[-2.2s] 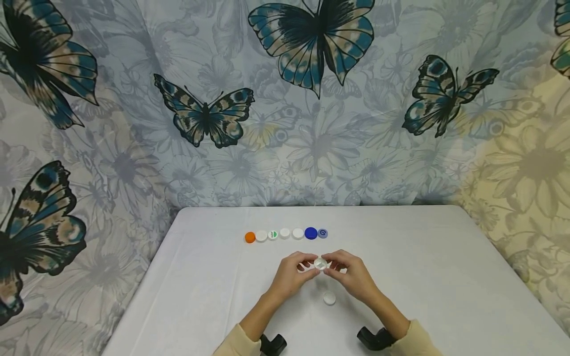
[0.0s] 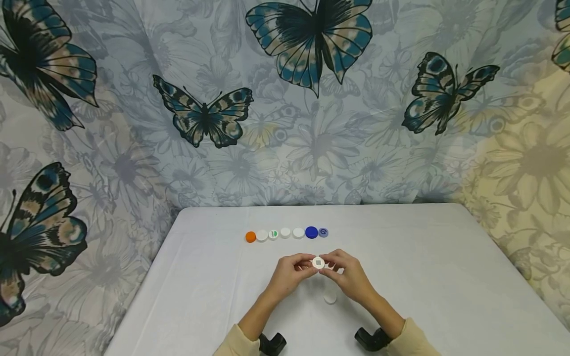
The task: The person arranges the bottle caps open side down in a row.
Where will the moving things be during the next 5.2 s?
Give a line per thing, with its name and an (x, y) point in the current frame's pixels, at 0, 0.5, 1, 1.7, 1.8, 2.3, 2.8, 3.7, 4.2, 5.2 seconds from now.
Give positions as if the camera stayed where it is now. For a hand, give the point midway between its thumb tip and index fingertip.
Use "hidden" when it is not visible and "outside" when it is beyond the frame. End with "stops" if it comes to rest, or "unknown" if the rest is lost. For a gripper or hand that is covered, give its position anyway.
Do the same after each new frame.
white bottle cap with small dark square print: (318, 263) (318, 259) (324, 254) (332, 240) (332, 238) (333, 230) stops
left hand: (325, 265) (325, 262) (332, 256) (339, 243) (339, 241) (340, 233) (340, 232) (327, 274) (332, 297) (330, 294)
right hand: (327, 266) (326, 263) (334, 256) (341, 243) (342, 241) (342, 232) (343, 233) (340, 275) (340, 297) (335, 293)

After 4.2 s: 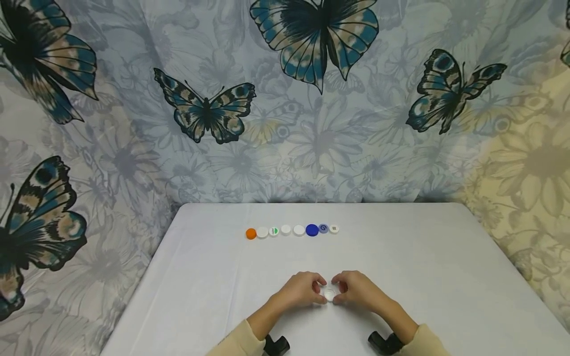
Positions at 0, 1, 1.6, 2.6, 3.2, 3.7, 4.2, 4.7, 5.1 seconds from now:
white bottle cap with green lettering: (330, 295) (326, 288) (321, 274) (310, 254) (310, 252) (312, 256) (312, 258) (312, 260) (315, 256)
left hand: (333, 295) (331, 292) (327, 277) (317, 255) (317, 253) (318, 256) (318, 260) (320, 262) (324, 257)
right hand: (341, 296) (336, 292) (331, 276) (322, 257) (322, 256) (323, 257) (321, 262) (319, 263) (324, 259)

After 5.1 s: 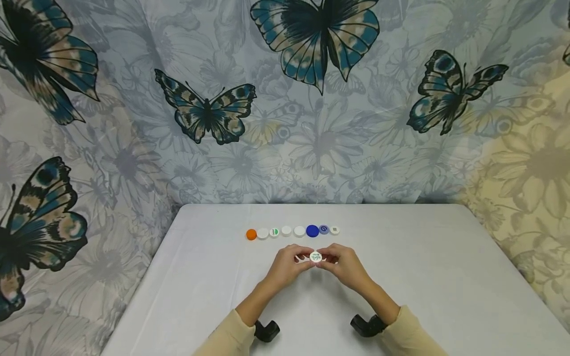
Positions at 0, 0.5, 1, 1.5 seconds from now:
white bottle cap with green lettering: (315, 257) (331, 242) (341, 232) (345, 227)
left hand: (324, 258) (339, 244) (348, 234) (353, 229)
right hand: (324, 260) (340, 245) (350, 235) (353, 230)

